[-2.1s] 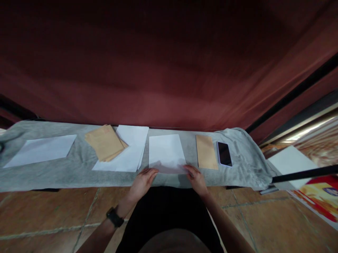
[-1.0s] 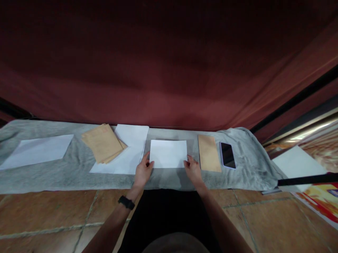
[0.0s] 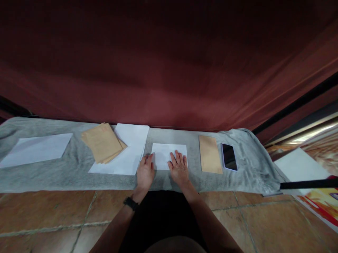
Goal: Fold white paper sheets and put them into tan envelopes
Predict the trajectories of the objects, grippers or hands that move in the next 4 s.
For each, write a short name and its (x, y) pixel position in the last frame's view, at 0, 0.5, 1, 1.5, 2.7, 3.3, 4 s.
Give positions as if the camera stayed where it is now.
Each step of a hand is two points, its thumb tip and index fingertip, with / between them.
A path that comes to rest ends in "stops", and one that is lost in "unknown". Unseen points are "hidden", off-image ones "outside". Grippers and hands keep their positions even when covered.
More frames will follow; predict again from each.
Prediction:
left hand: (152, 163)/(154, 154) (173, 158)/(170, 149) (164, 156)/(161, 147) (164, 155)/(160, 147) (156, 161)/(153, 152) (158, 151)/(156, 145) (157, 159)/(155, 145)
right hand: (170, 163)/(171, 154) (175, 161)/(174, 152) (169, 154)/(170, 147) (177, 155)/(181, 146) (168, 171)/(169, 160) (173, 158)/(170, 152) (194, 166)/(193, 159)

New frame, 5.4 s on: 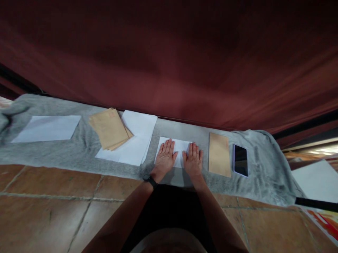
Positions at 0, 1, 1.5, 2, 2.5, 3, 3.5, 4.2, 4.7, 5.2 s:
left hand: (176, 153)/(174, 143) (171, 158)/(166, 147) (168, 161)/(164, 150) (165, 170)/(162, 157) (176, 156)/(177, 146) (174, 149)/(172, 140) (173, 149)/(174, 140) (167, 157)/(163, 146) (176, 167)/(172, 154) unknown
right hand: (185, 153)/(192, 144) (184, 160)/(191, 149) (186, 162)/(191, 153) (184, 173)/(189, 161) (178, 154)/(179, 147) (182, 149)/(186, 142) (178, 151)/(180, 143) (187, 153)/(192, 145) (194, 158)/(195, 154) (196, 153)/(191, 150)

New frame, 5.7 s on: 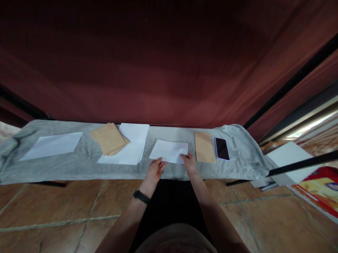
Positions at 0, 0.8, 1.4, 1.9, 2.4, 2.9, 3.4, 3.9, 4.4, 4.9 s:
left hand: (163, 159)/(159, 160) (171, 159)/(173, 150) (163, 151)/(157, 144) (155, 152)/(155, 143) (169, 153)/(170, 147) (167, 152)/(167, 145) (169, 154)/(166, 146) (169, 159)/(169, 150) (169, 160)/(168, 151) (174, 154)/(174, 146)
right hand: (180, 153)/(180, 154) (173, 154)/(172, 148) (178, 151)/(181, 144) (169, 156)/(171, 149) (177, 154)/(179, 147) (170, 152)/(170, 146) (178, 152)/(181, 145) (174, 158)/(175, 150) (177, 161)/(179, 152) (177, 167)/(177, 158)

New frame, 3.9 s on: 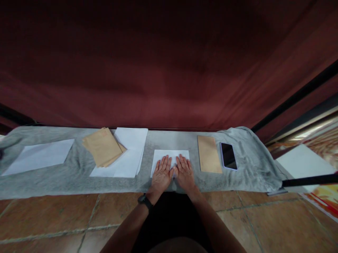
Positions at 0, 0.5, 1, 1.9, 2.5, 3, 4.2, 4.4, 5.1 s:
left hand: (171, 169)/(171, 159) (170, 172)/(169, 161) (176, 163)/(176, 153) (176, 164)/(176, 155) (163, 163)/(158, 153) (176, 170)/(177, 160) (169, 166)/(168, 156) (172, 165)/(173, 155) (164, 164)/(162, 154)
right hand: (176, 168)/(176, 159) (180, 172)/(181, 161) (179, 179)/(179, 168) (178, 162)/(178, 153) (182, 159)/(185, 151) (174, 178)/(175, 168) (178, 162)/(178, 154) (175, 167)/(175, 159) (176, 172)/(176, 162)

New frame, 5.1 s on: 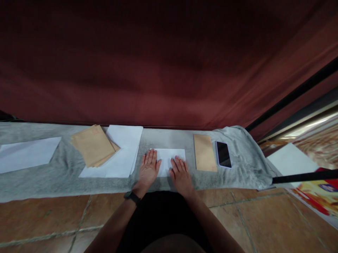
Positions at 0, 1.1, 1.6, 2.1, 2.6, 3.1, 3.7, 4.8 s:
left hand: (160, 163)/(157, 152) (173, 163)/(175, 155) (164, 189)/(167, 175) (164, 189)/(168, 176) (165, 189)/(167, 177) (165, 189)/(167, 174) (180, 165)/(183, 157) (154, 163)/(152, 160)
right hand: (172, 171)/(172, 161) (167, 186)/(166, 175) (170, 178)/(167, 171) (172, 159)/(171, 151) (157, 162)/(154, 155) (175, 170)/(176, 159) (180, 176)/(178, 167) (167, 180)/(167, 168)

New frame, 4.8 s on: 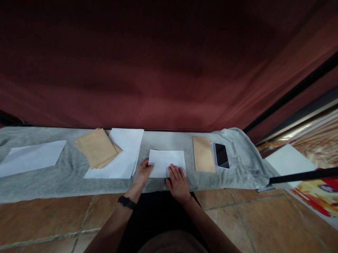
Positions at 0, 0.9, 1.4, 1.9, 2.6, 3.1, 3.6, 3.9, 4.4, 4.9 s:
left hand: (155, 164)/(153, 162) (154, 181)/(150, 179) (143, 166)/(144, 160) (156, 174)/(154, 169) (158, 178)/(155, 169) (158, 175)/(155, 172) (166, 172)/(167, 166) (158, 192)/(161, 175) (155, 178)/(160, 175) (157, 171)/(157, 167)
right hand: (168, 180)/(167, 168) (175, 178)/(167, 172) (178, 160)/(176, 161) (178, 163)/(179, 153) (178, 168)/(171, 163) (182, 181)/(172, 173) (184, 181)/(173, 172) (181, 179)/(174, 171) (182, 177)/(176, 172) (180, 170)/(180, 171)

